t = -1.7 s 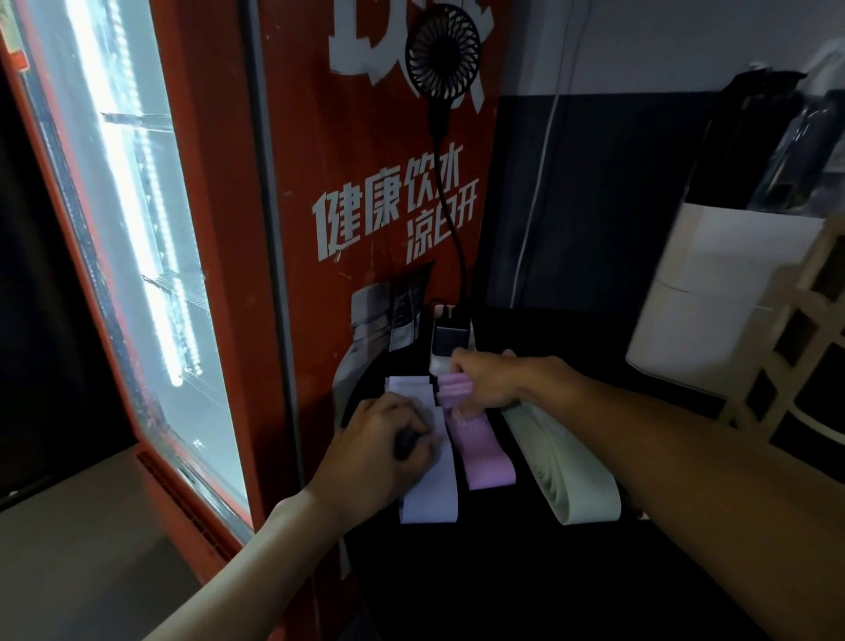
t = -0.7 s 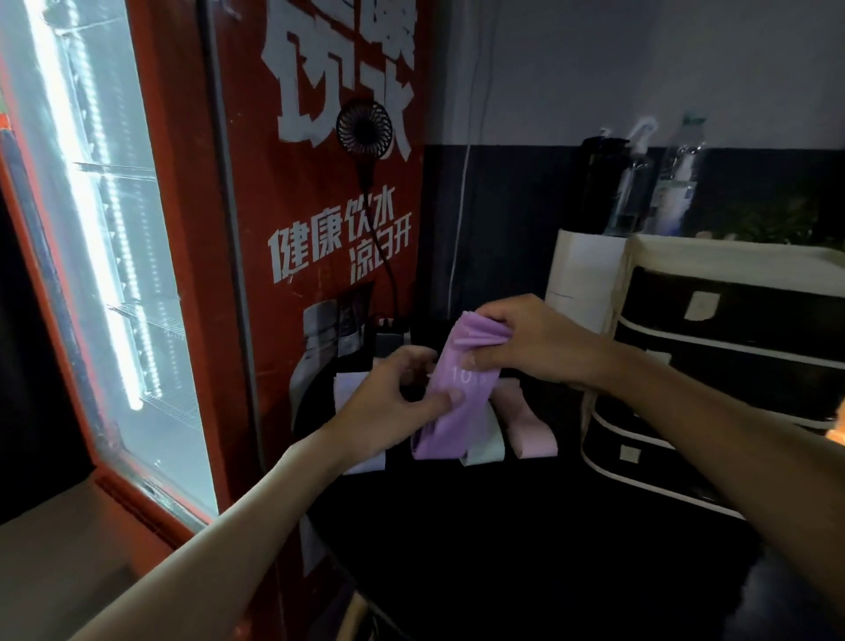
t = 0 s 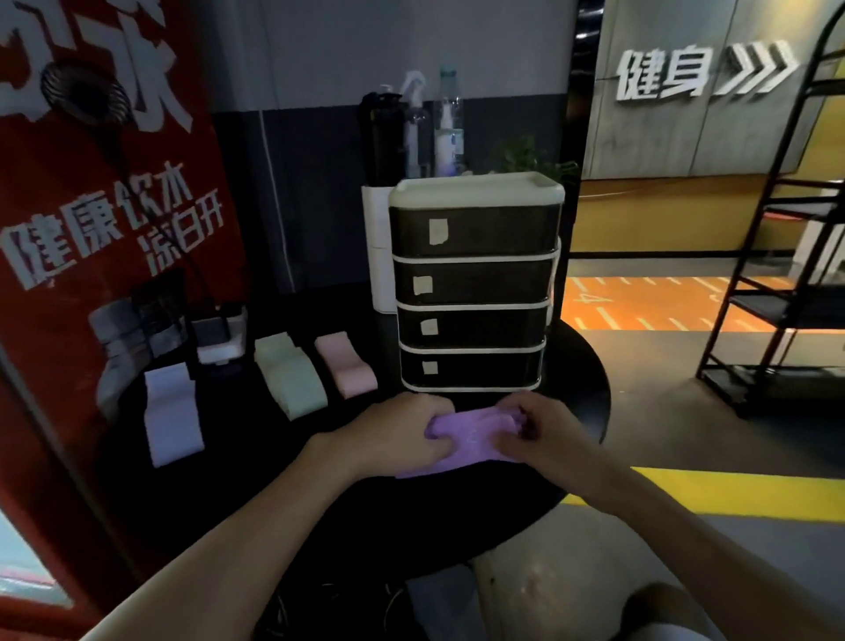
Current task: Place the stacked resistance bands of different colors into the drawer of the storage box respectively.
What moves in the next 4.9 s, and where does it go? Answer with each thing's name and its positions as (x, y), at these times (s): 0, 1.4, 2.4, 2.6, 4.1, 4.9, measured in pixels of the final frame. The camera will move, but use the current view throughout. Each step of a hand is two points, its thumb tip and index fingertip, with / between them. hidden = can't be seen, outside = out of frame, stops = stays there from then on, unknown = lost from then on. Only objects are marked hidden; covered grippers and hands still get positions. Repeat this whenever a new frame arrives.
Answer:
smoky translucent drawer: (475, 231) (475, 231) (475, 231) (475, 231) (479, 239) (483, 250)
left hand: (449, 443)/(432, 442) (436, 456)/(439, 432) (432, 446)/(424, 421) (435, 441)/(429, 421) (422, 272)/(407, 226) (418, 381)/(409, 364)
right hand: (498, 445)/(490, 420) (493, 452)/(491, 430) (500, 445)/(505, 429) (491, 441)/(503, 422) (539, 291)/(563, 224) (510, 384)/(528, 359)

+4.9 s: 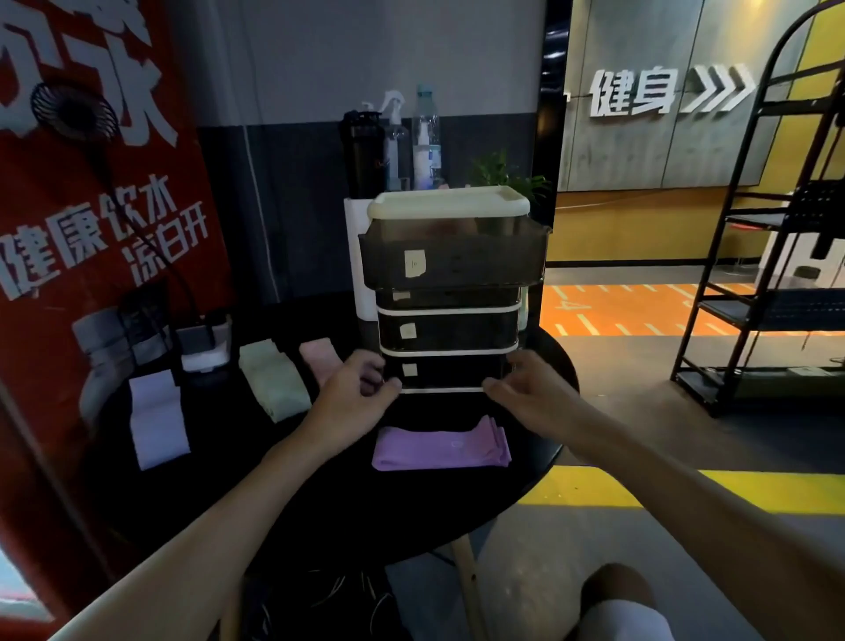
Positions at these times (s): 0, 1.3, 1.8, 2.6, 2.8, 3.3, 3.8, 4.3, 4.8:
purple resistance band stack: (441, 447) (439, 386) (460, 194) (458, 236) (456, 226) (456, 226) (456, 226) hidden hidden
left hand: (397, 381)/(388, 365) (405, 381)/(411, 370) (424, 194)/(430, 183) (428, 242)/(427, 229) (442, 228)/(438, 184) (430, 254)/(417, 194) (431, 236)/(418, 197) (431, 234)/(416, 207) (350, 267)/(347, 247)
right hand: (482, 382)/(500, 359) (481, 387)/(472, 368) (497, 191)/(497, 177) (487, 227)/(490, 212) (479, 227)/(476, 184) (476, 252)/(492, 190) (471, 242)/(489, 197) (472, 237)/(494, 202) (417, 260)/(429, 228)

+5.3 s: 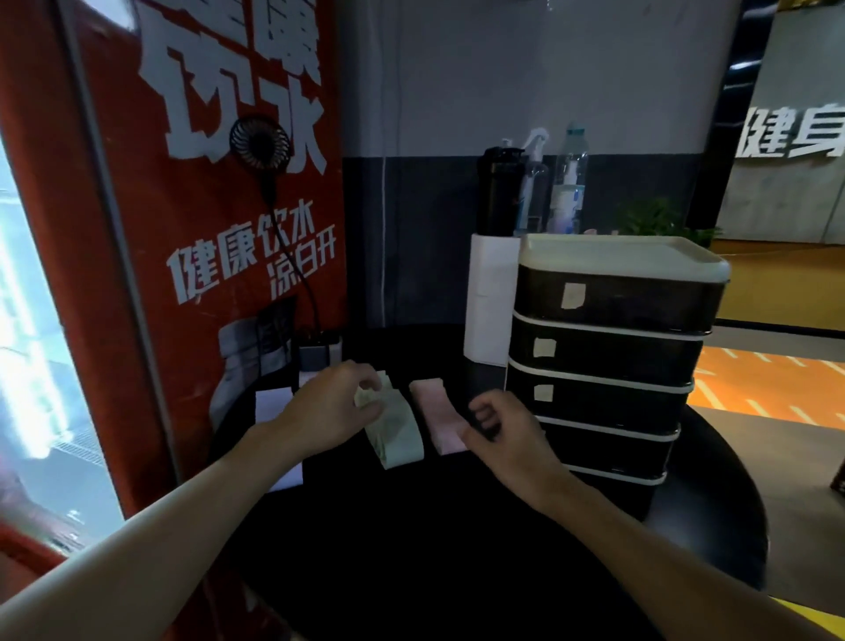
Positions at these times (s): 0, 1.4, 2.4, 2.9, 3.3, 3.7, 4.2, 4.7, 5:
pink resistance band stack: (440, 415) (443, 418) (453, 392) (584, 534) (579, 534) (578, 539) (575, 532) (568, 551) (578, 554)
left hand: (384, 404)/(383, 390) (440, 414)/(431, 382) (446, 376)/(449, 340) (549, 530)/(552, 484) (539, 529)/(536, 494) (533, 535)/(541, 498) (520, 508)/(508, 470) (522, 521)/(502, 481) (535, 475)/(515, 449)
right hand: (461, 430)/(466, 411) (433, 426)/(464, 406) (464, 431)/(478, 417) (623, 577)/(624, 508) (606, 562)/(608, 504) (618, 553)/(615, 517) (621, 545)/(626, 502) (618, 547)/(619, 533) (623, 500)/(633, 482)

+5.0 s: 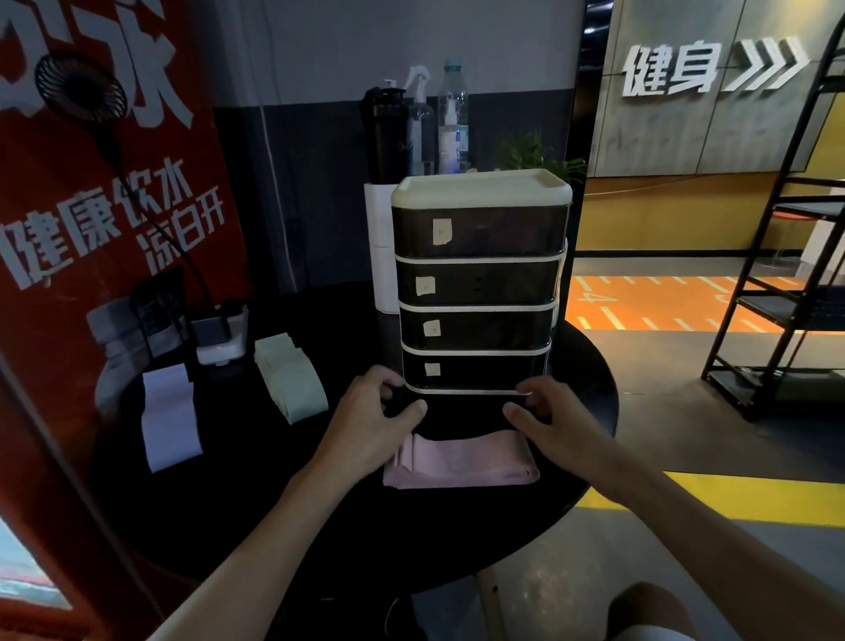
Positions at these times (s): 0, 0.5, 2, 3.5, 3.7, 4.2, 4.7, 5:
pink resistance band stack: (462, 460) (462, 460) (462, 460) (457, 469) (456, 478) (448, 473) stops
smoky translucent drawer: (478, 283) (475, 283) (429, 298) (433, 308) stops
cream-framed storage box: (478, 288) (476, 286) (430, 287) stops
left hand: (423, 401)/(405, 381) (435, 310)/(404, 264) (383, 329)/(366, 288) (428, 469)/(423, 413) (428, 483)/(432, 431) (421, 486)/(418, 425) (430, 483)/(419, 438) (410, 473)/(412, 441)
right hand: (499, 408)/(511, 392) (514, 316)/(546, 271) (488, 346)/(499, 295) (483, 481)/(487, 440) (484, 489)/(478, 461) (477, 480)/(481, 455) (478, 485)/(478, 446) (485, 486)/(478, 442)

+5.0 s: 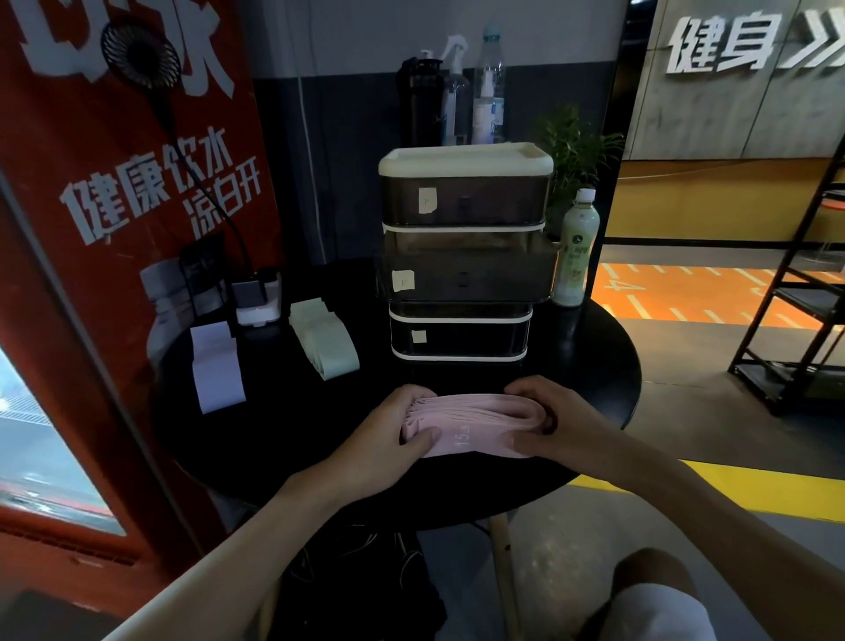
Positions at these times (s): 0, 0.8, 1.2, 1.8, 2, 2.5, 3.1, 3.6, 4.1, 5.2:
pink resistance band stack: (475, 424) (468, 209) (465, 236) (464, 233) (463, 227) (463, 227) (463, 227) hidden hidden hidden
left hand: (437, 427)/(440, 398) (424, 216)/(421, 188) (436, 256)/(428, 236) (433, 240)/(427, 227) (427, 262)/(398, 194) (417, 276)/(404, 202) (419, 257)/(393, 206) (425, 248)/(393, 208) (348, 280)/(346, 264) (262, 307)/(261, 304)
right hand: (507, 443)/(502, 402) (497, 223)/(502, 212) (495, 251)/(507, 238) (508, 255)/(527, 201) (514, 278)/(520, 196) (507, 271)/(521, 198) (504, 255)/(535, 213) (502, 244)/(537, 209) (470, 295)/(498, 262) (314, 331)/(352, 327)

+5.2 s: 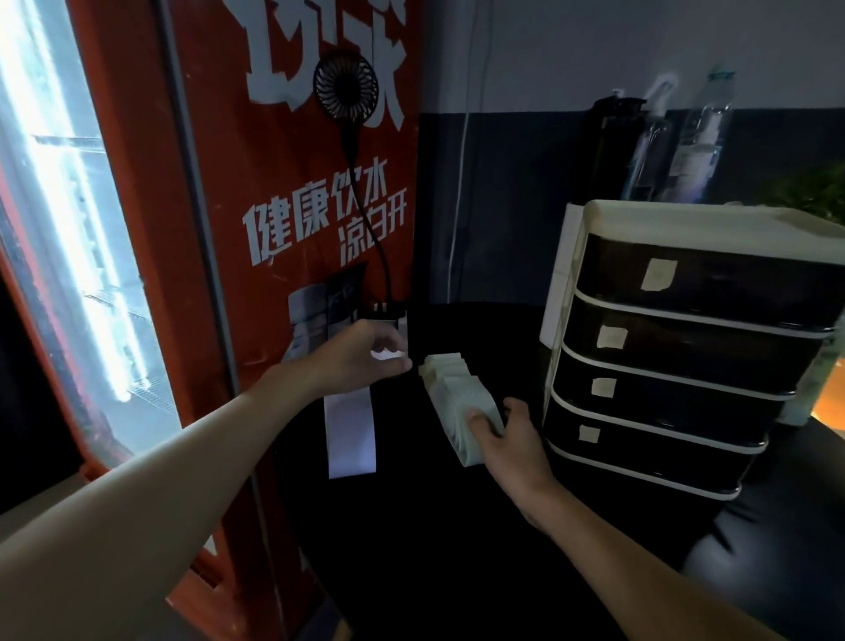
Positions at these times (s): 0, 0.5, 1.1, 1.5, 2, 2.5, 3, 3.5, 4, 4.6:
lavender-blue resistance band stack: (350, 426) (350, 426) (344, 415) (342, 412) (343, 411) (343, 408) (360, 377) (647, 545) outside outside
left hand: (407, 361)/(405, 356) (354, 385)/(346, 348) (360, 395)/(358, 377) (363, 387)/(352, 366) (350, 394)/(339, 361) (356, 390)/(347, 349) (387, 363)/(364, 310) (577, 494)/(531, 387) outside/(625, 482) (683, 621)/(674, 522)
right hand: (463, 405)/(496, 399) (357, 418)/(384, 406) (347, 431)/(375, 424) (345, 431)/(375, 422) (345, 434)/(376, 418) (345, 432)/(376, 417) (353, 413)/(373, 391) (617, 545)/(599, 498) outside/(735, 578) outside/(688, 530)

